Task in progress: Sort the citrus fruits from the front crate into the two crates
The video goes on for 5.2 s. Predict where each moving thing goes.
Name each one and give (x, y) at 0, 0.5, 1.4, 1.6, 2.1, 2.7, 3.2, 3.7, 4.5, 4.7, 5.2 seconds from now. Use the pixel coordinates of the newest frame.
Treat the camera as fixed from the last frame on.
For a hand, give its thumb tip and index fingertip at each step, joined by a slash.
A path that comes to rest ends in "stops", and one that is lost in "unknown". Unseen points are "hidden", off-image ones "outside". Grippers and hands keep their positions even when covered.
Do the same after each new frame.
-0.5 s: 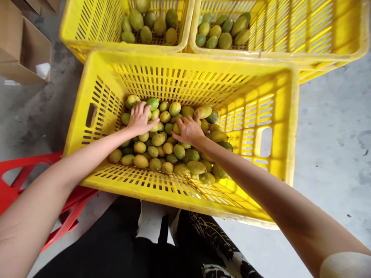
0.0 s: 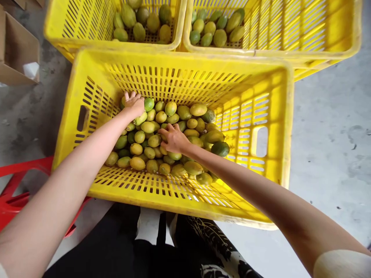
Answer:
green and pale yellow citrus fruit: (149, 103) (149, 103) (162, 117) (152, 110) (168, 113) (160, 115) (148, 121) (148, 128) (149, 130) (152, 135) (147, 126)
large olive-green citrus fruit: (184, 112) (182, 111) (180, 110) (172, 106) (194, 122) (190, 127) (185, 131) (186, 131) (180, 138) stops
left hand: (146, 109)/(147, 101) (145, 116)/(150, 113) (164, 124)/(164, 110) (163, 103)/(162, 104) (170, 91)/(173, 96) (158, 99)/(159, 103) (152, 105)/(147, 105) (155, 111)/(151, 113) (162, 117)/(154, 120) (165, 119)/(159, 124) (154, 109)/(155, 113)
right hand: (161, 142)/(158, 133) (179, 111)/(178, 109) (174, 114)/(181, 103) (178, 106)/(179, 95) (196, 97)/(188, 102) (190, 95)/(189, 104) (188, 108)/(185, 113) (187, 107)/(192, 111) (175, 114)/(181, 119) (181, 117)/(183, 120) (175, 112)/(181, 118)

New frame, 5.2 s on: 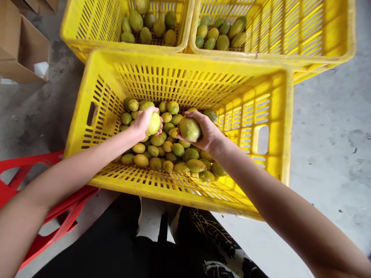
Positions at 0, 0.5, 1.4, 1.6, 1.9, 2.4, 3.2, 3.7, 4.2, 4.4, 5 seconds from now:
large olive-green citrus fruit: (190, 129) (192, 123) (191, 126) (192, 125) (193, 123) (193, 124) (194, 122) (193, 122) (191, 125) (190, 123) (190, 126)
left hand: (160, 107)/(160, 111) (157, 112)/(153, 113) (155, 112)/(149, 115) (151, 108)/(148, 111) (155, 104)/(154, 110) (151, 107)/(149, 109) (158, 110)/(160, 113) (154, 106)/(162, 114) (160, 111)/(156, 114) (157, 114)/(155, 115) (156, 117)/(152, 118)
right hand: (180, 110)/(186, 116) (185, 105)/(189, 110) (184, 111)/(187, 114) (186, 108)/(189, 114) (188, 105)/(190, 112) (191, 112)/(190, 113) (189, 104)/(193, 110) (187, 105)/(190, 112) (189, 108)/(187, 111) (185, 107)/(188, 110) (184, 111)/(188, 113)

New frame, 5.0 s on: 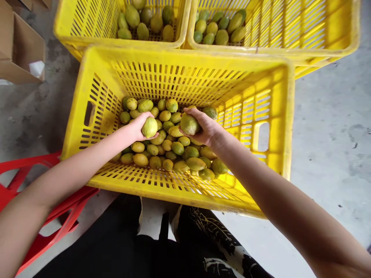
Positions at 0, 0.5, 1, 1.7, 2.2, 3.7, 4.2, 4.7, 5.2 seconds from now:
green and pale yellow citrus fruit: (150, 127) (153, 125) (152, 124) (149, 119) (151, 119) (151, 125) (152, 129) (149, 139) outside
large olive-green citrus fruit: (189, 124) (189, 122) (193, 119) (194, 117) (192, 115) (187, 122) (187, 100) (173, 29) (173, 29)
left hand: (155, 115)/(151, 116) (163, 113)/(158, 115) (153, 111)/(155, 115) (154, 107)/(150, 106) (155, 103)/(154, 108) (153, 114)/(155, 114) (154, 119)/(157, 120) (157, 133)/(164, 137) outside
right hand: (183, 109)/(186, 111) (188, 109)/(186, 110) (192, 107)/(186, 110) (193, 100)/(186, 105) (190, 96)/(193, 101) (187, 112)/(181, 112) (194, 82)/(186, 87) (169, 116)/(169, 114) (206, 80)/(206, 82)

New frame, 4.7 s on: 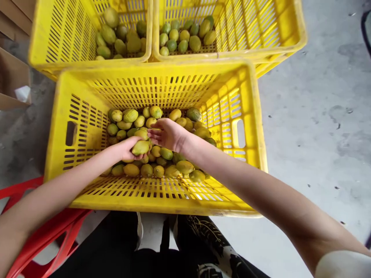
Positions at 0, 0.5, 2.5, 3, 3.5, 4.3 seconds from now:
green and pale yellow citrus fruit: (141, 148) outside (126, 28) stops
pale yellow citrus fruit: hidden hidden (147, 142) (134, 114) (135, 115) (143, 129)
oblong ridged yellow-green citrus fruit: hidden hidden (159, 128) (156, 119) (163, 122) (170, 127)
left hand: (146, 142)/(153, 144) outside (153, 148)/(149, 138) (147, 115)/(133, 110) (137, 97)/(136, 107) (149, 112)/(147, 115)
right hand: (152, 125)/(150, 124) (181, 88)/(182, 89) (151, 138)/(155, 129) (146, 106)/(150, 108) (150, 103)/(155, 110) (160, 103)/(162, 114)

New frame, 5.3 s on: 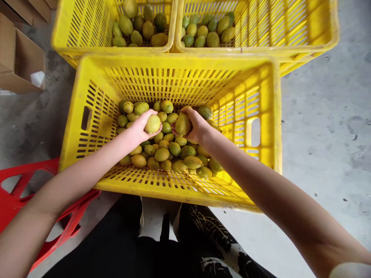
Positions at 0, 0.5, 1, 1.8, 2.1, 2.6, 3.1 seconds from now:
pale yellow citrus fruit: (152, 124) (158, 130) (156, 128) (155, 127) (154, 126) (154, 126) (152, 124)
left hand: (159, 111)/(153, 112) (172, 119)/(164, 118) (161, 114)/(162, 119) (158, 115)/(159, 115) (158, 115)/(157, 115) (158, 115)/(157, 117) (158, 110)/(152, 112)

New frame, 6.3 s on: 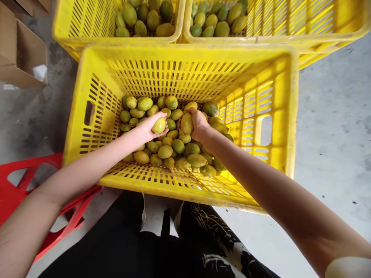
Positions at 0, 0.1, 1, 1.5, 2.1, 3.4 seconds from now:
pale yellow citrus fruit: (159, 125) (159, 125) (166, 124) (160, 119) (155, 125) (155, 130)
oblong ridged yellow-green citrus fruit: (187, 124) (187, 124) (196, 130) (197, 130) (192, 135) (192, 136)
left hand: (169, 113)/(165, 115) (170, 112)/(164, 115) (173, 106)/(171, 107) (165, 98)/(167, 105) (162, 110)/(158, 111) (164, 116)/(157, 118)

